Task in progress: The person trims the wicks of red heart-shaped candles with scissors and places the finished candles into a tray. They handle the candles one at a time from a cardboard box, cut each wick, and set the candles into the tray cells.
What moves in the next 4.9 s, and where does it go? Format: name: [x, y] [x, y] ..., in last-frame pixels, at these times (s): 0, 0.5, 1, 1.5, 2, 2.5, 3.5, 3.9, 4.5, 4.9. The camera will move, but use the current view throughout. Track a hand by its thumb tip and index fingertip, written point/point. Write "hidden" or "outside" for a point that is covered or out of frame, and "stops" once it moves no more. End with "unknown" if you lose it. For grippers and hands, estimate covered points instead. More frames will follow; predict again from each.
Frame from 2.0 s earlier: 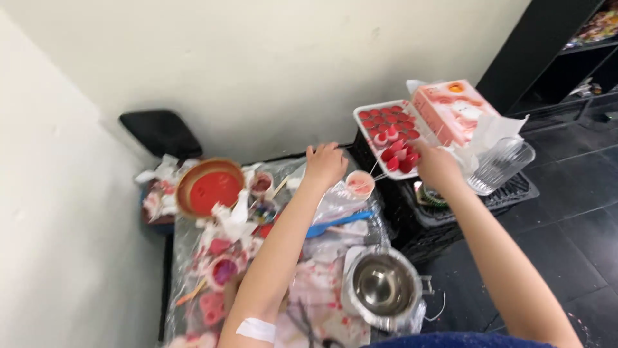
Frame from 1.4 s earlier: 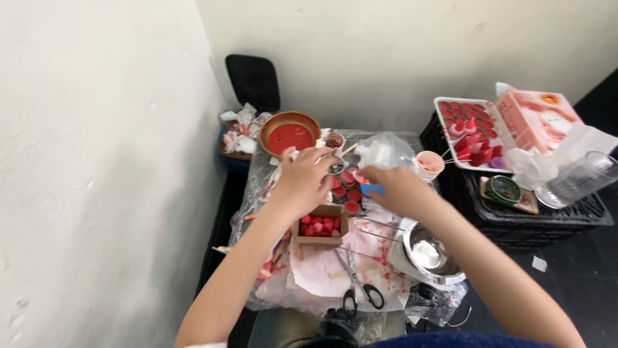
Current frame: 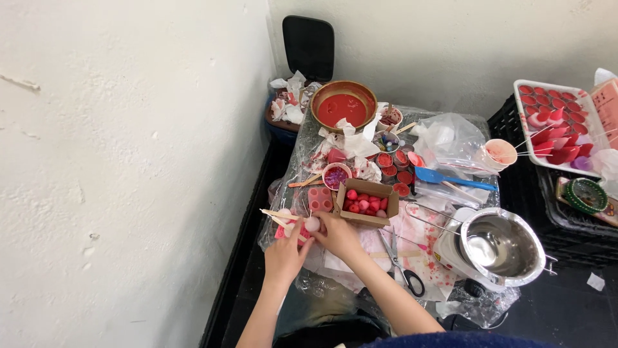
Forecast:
pale pink round candle with long wick: [312, 224] [341, 241] [346, 253] [330, 244] [328, 235] [331, 235] [338, 240] [339, 241] stops
small red wax piece: hidden hidden hidden hidden hidden hidden [349, 234] [348, 235] [368, 241] [367, 206]
left hand: [312, 240]/[300, 215] [339, 257]/[332, 231] [345, 262]/[341, 242] [324, 244]/[337, 230] [318, 235]/[331, 224] [322, 236]/[335, 225] [333, 244]/[334, 225] [336, 244]/[335, 225] [328, 247]/[337, 230] [329, 247]/[338, 232]
right hand: [313, 234]/[315, 215] [343, 254]/[345, 235] [362, 257]/[361, 241] [369, 217]/[365, 207] [356, 212]/[363, 203] [353, 213]/[354, 203] [346, 240]/[351, 235] [346, 240]/[351, 234] [365, 248]/[367, 235] [374, 211]/[369, 200]

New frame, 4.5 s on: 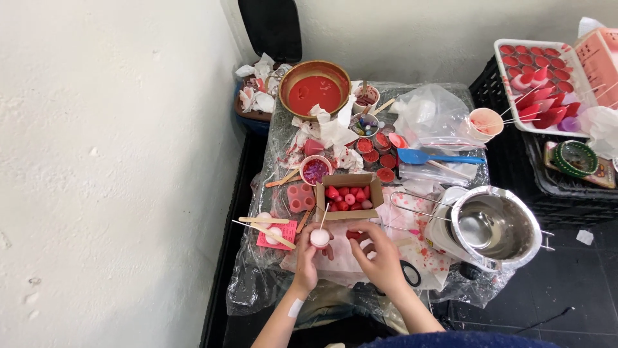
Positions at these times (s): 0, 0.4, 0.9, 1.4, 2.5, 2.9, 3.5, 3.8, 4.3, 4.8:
pale pink round candle with long wick: [320, 238] [321, 239] [320, 239] [321, 240] [337, 240] [335, 240] [337, 234] stops
steel melting pot with wire handle: [495, 226] [495, 226] [495, 226] [495, 226] [495, 226] [508, 214] [504, 208] [502, 205] [504, 206] [509, 207]
small red wax piece: [353, 235] [349, 199] hidden hidden hidden hidden hidden hidden hidden hidden
left hand: [314, 245]/[322, 226] [315, 246]/[322, 229] [316, 244]/[323, 227] [318, 245]/[322, 228] [343, 251]/[322, 227] [341, 250]/[322, 227] [343, 248]/[324, 225] [359, 268]/[350, 253] [384, 227]/[384, 224] [414, 231]/[411, 227]
right hand: [352, 243]/[352, 229] [356, 203]/[350, 192] [339, 212]/[340, 209] [333, 209]/[335, 203] [421, 205]/[401, 194] [454, 244]/[436, 266] [487, 267]/[473, 290] [501, 273]/[490, 278] [512, 277]/[523, 277] [517, 269]/[563, 263]

